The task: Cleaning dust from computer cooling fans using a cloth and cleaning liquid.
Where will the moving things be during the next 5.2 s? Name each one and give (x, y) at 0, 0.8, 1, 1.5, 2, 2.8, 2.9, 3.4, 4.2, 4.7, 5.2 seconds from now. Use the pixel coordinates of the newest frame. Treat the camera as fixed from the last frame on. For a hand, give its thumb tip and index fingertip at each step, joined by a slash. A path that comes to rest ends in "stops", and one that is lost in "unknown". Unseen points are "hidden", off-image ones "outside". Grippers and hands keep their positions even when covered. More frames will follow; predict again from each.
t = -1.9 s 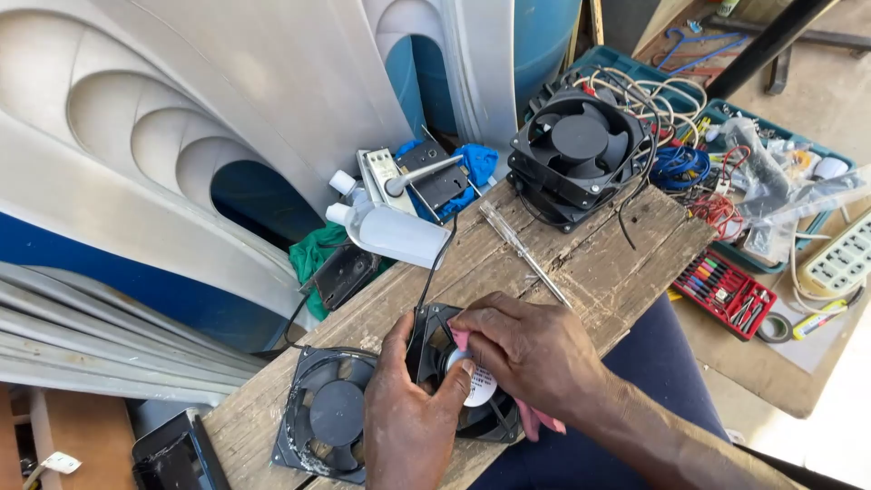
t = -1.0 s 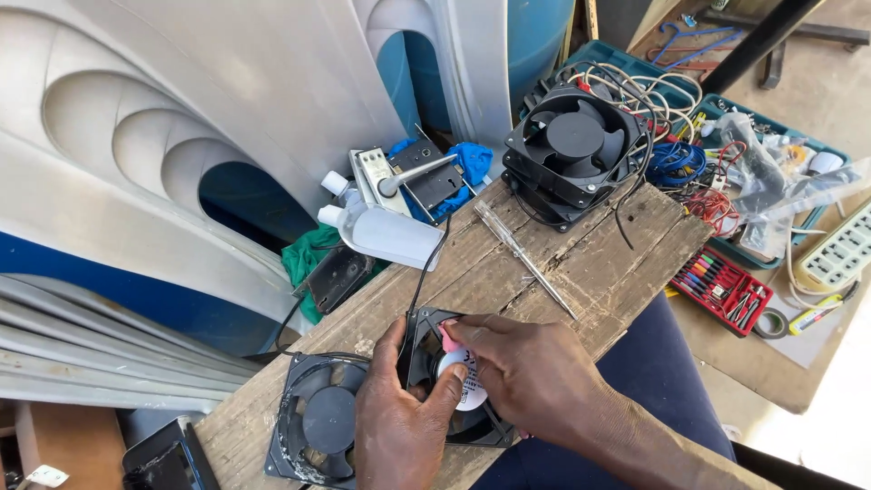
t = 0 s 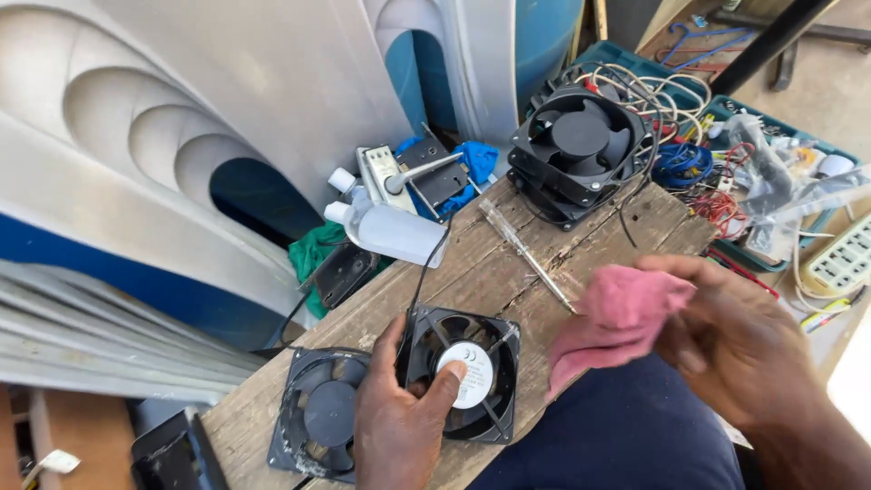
black cooling fan with white label: (463, 376) (458, 363) (459, 362) (459, 361) (465, 360) (465, 359) (466, 360) (467, 359) (454, 341) (475, 392) (468, 367)
pink cloth: (615, 320) (496, 355) (494, 363) (508, 367) (507, 352) (510, 364) (513, 364) (515, 353) (559, 361) (543, 406) (539, 411)
left hand: (459, 355)/(398, 311) (449, 350)/(390, 308) (452, 349)/(395, 304) (453, 346)/(384, 298) (454, 345)/(408, 301) (451, 344)/(407, 302) (452, 346)/(408, 303) (452, 345)/(409, 302) (444, 320)/(419, 274) (484, 350)/(482, 299) (456, 423)/(388, 370)
right hand: (681, 302)/(641, 272) (499, 364)/(484, 350) (495, 359)/(493, 351) (496, 390)/(489, 345) (503, 372)/(498, 346) (500, 382)/(513, 388) (508, 387)/(518, 394) (493, 388)/(518, 383) (560, 344)/(536, 332) (535, 379)/(510, 374) (545, 389)/(526, 375)

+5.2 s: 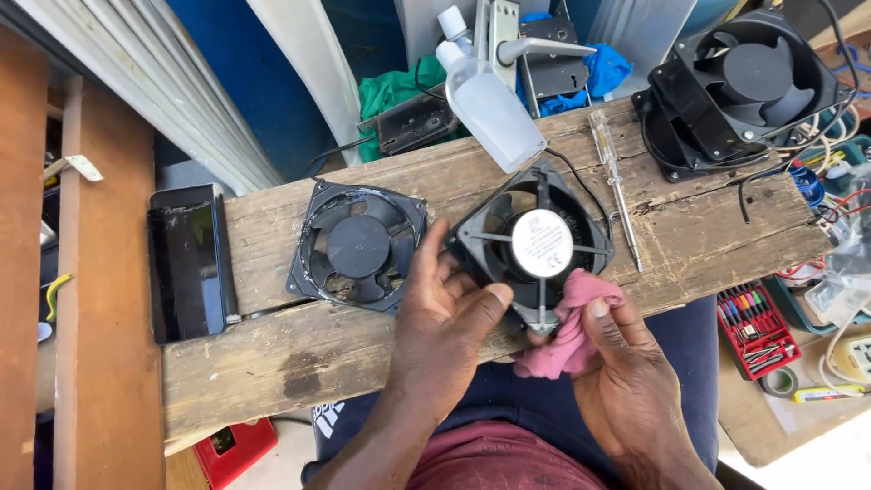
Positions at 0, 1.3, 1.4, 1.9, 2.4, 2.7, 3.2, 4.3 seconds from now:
black cooling fan with white label: (535, 246) (523, 261) (525, 261) (525, 235) (509, 217) (508, 207) (517, 201) (530, 199)
pink cloth: (572, 327) (489, 310) (502, 309) (563, 257) (592, 246) (548, 232) (544, 203) (552, 212)
left hand: (503, 290)/(441, 219) (487, 306)/(451, 228) (489, 309)/(457, 226) (560, 305)/(487, 204) (485, 253)/(440, 175) (487, 247)/(450, 194) (502, 220)/(465, 194) (507, 215)/(484, 207)
right hand: (590, 309)/(573, 290) (487, 341)/(483, 294) (500, 340)/(489, 276) (551, 257)/(533, 216) (600, 227)/(563, 210) (552, 205)/(545, 193) (533, 201)/(549, 204) (558, 225)/(544, 227)

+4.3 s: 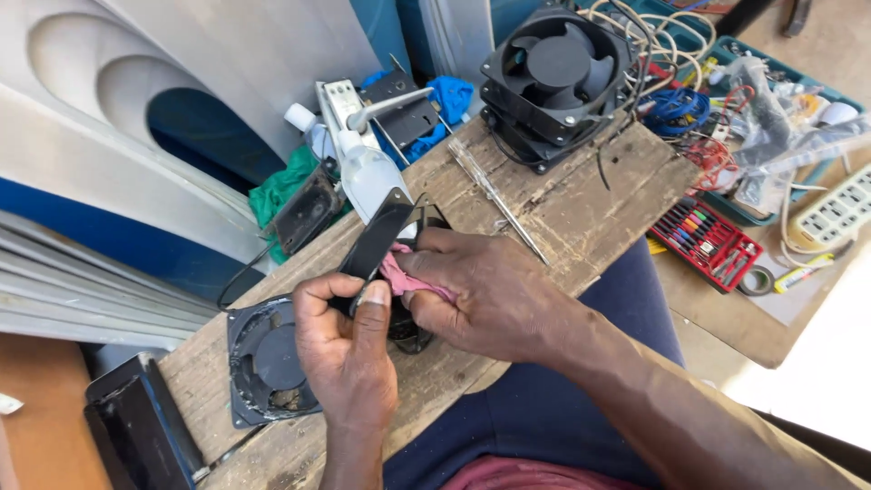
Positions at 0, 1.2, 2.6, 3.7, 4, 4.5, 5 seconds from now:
black cooling fan with white label: (393, 265) (385, 267) (399, 280) (395, 281) (401, 290) stops
pink cloth: (407, 275) (395, 257) (429, 280) (393, 258) (411, 255) (440, 304) (417, 285)
left hand: (377, 290)/(357, 290) (363, 305)/(343, 309) (382, 291)/(359, 265) (378, 278)/(355, 262) (371, 287)/(355, 262) stops
right hand: (413, 287)/(410, 289) (386, 259)/(414, 296) (422, 276)/(440, 309) (382, 274)/(404, 285) (403, 271)/(428, 282) (433, 286)/(403, 282) (422, 280)/(395, 256)

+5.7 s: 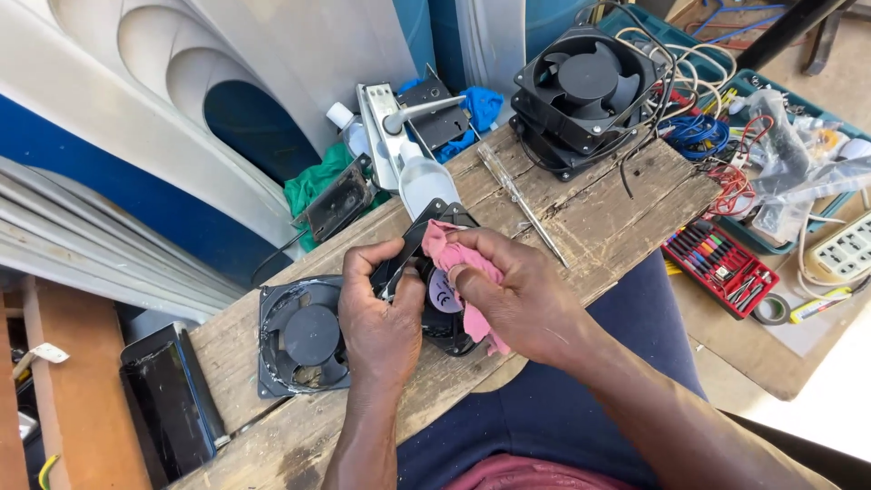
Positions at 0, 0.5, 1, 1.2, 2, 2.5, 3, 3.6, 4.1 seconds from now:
pink cloth: (461, 272) (441, 260) (441, 251) (443, 260) (453, 265) (453, 261) (521, 278) (521, 297) (469, 264)
left hand: (405, 269)/(397, 244) (407, 271)/(391, 237) (412, 275)/(381, 240) (414, 275)/(389, 238) (431, 265)/(408, 231) (423, 275)/(401, 237) (415, 266)/(400, 232) (411, 268)/(403, 245) (419, 274)/(413, 249)
right hand: (463, 283)/(438, 252) (438, 274)/(438, 244) (450, 274)/(444, 257) (423, 285)/(435, 269) (473, 300)/(436, 257) (465, 295)/(464, 271) (497, 309)/(482, 259) (525, 307)/(530, 343) (463, 281)/(469, 277)

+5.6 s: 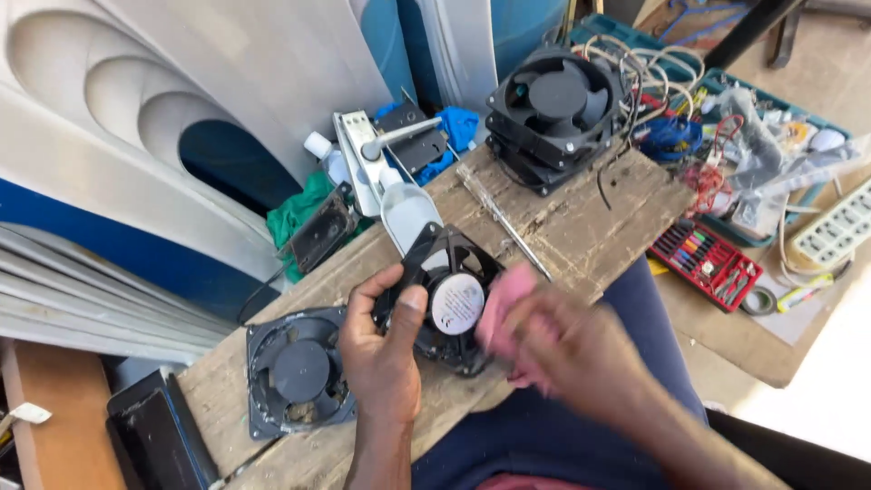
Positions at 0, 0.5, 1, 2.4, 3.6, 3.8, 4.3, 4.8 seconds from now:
black cooling fan with white label: (448, 299) (451, 299) (445, 303) (344, 316) (340, 326) (337, 329) (329, 326) (357, 321)
pink cloth: (510, 313) (491, 371) (482, 357) (492, 403) (447, 356) (446, 359) (379, 390) (383, 399)
left hand: (413, 292)/(400, 272) (408, 290)/(400, 274) (406, 295)/(399, 277) (203, 376)/(288, 274) (203, 353)/(319, 262) (203, 357)/(314, 274) (197, 373)/(300, 265) (226, 365)/(324, 277)
right hand: (526, 324)/(513, 330) (493, 375)/(494, 383) (465, 386)/(479, 364) (476, 359)/(458, 318) (444, 366)/(434, 296) (440, 349)/(436, 304) (379, 412)/(369, 391) (397, 418)/(385, 394)

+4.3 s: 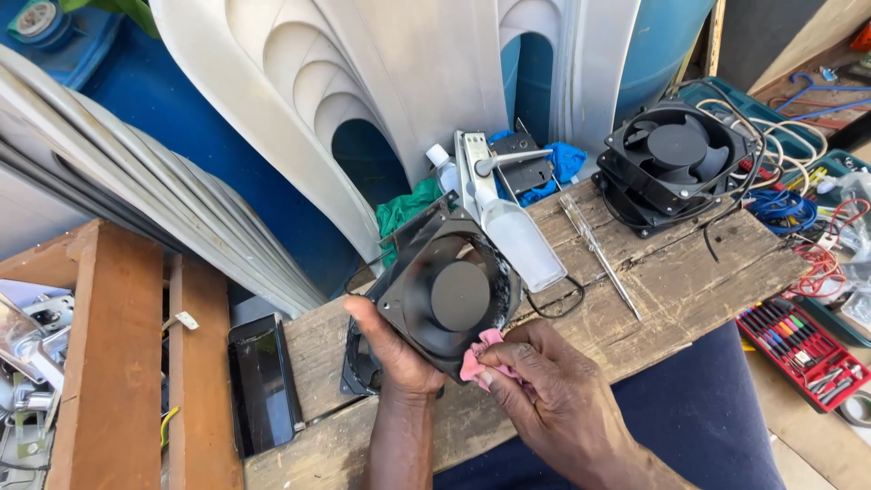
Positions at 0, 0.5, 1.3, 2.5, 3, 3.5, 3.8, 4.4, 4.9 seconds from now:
black cooling fan with white label: (452, 295) (471, 299) (506, 340) (527, 325) (531, 328) (535, 328) (551, 345) (535, 321) (556, 319)
pink cloth: (485, 359) (488, 368) (556, 288) (583, 304) (569, 285) (534, 320) (549, 338) (555, 333) (546, 336)
left hand: (349, 305)/(437, 241) (363, 307)/(451, 256) (412, 316)/(495, 275) (470, 329)/(504, 270) (557, 345)/(533, 271) (569, 343)/(545, 288) (595, 349)/(560, 278) (563, 348)/(539, 269) (579, 360)/(549, 280)
right hand: (483, 377)/(474, 359) (500, 385)/(488, 365) (538, 247)/(536, 242) (581, 279)/(570, 263) (570, 266)/(571, 248) (540, 337)/(548, 346) (556, 343)/(572, 343) (539, 356)/(526, 335) (558, 350)/(553, 357)

